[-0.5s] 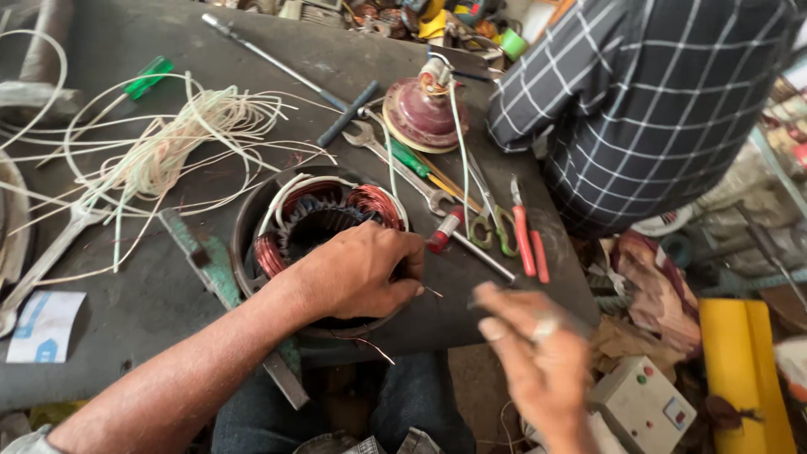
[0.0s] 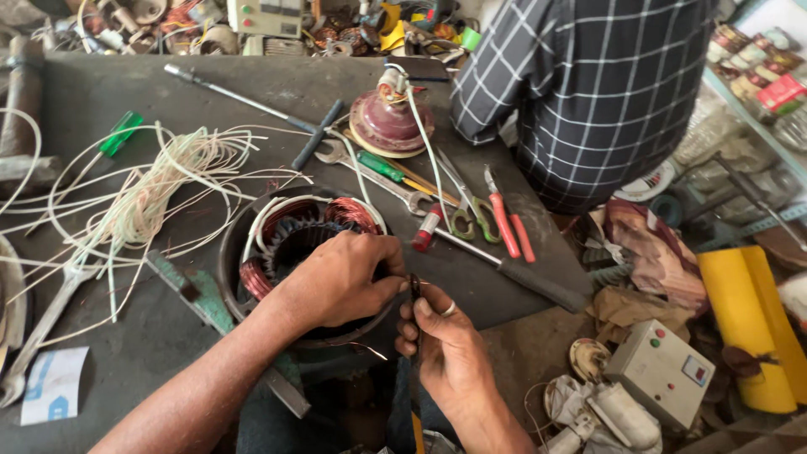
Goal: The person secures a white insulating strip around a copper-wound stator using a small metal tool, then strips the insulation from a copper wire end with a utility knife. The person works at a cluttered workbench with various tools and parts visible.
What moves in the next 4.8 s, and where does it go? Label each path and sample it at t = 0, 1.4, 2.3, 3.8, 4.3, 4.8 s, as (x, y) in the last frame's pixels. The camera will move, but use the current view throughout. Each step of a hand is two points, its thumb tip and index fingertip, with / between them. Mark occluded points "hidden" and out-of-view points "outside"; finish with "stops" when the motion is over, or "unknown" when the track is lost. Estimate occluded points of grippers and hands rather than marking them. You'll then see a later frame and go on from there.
hacksaw-blade knife with orange end: (415, 372) (417, 385) (475, 313) (533, 205) (527, 217) (509, 244)
right hand: (422, 302)/(413, 289) (419, 310)/(417, 283) (457, 325)/(459, 294) (474, 295)/(453, 292) (464, 305)/(451, 296) (411, 289)/(418, 271)

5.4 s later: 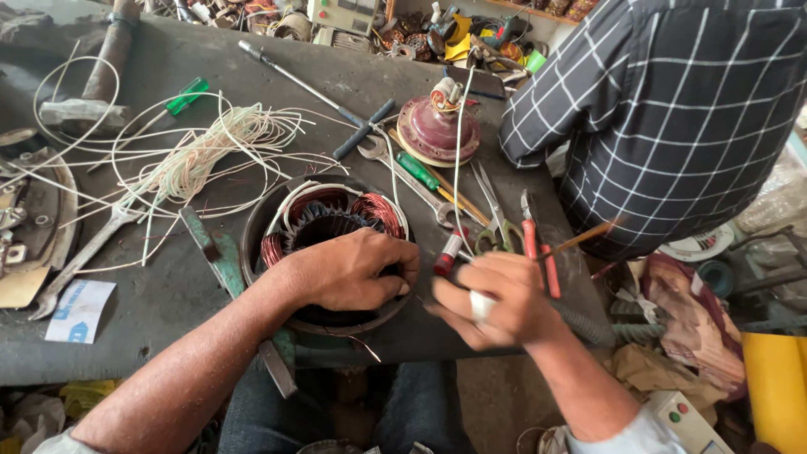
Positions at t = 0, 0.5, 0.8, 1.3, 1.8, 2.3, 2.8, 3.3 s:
hacksaw-blade knife with orange end: (540, 255) (551, 253) (599, 375) (412, 384) (598, 316) (516, 213) (488, 231) (483, 200)
left hand: (396, 288)/(402, 282) (397, 289)/(405, 279) (405, 293)/(403, 280) (403, 288)/(405, 273) (407, 270)/(409, 250) (395, 289)/(397, 277) (381, 274)/(394, 241) (391, 280)/(394, 258)
right hand: (438, 305)/(440, 291) (429, 294)/(426, 290) (533, 317)/(532, 292) (425, 313)/(419, 295) (717, 282)/(720, 257) (593, 232)/(605, 234) (515, 275)/(516, 249) (438, 170)/(466, 147)

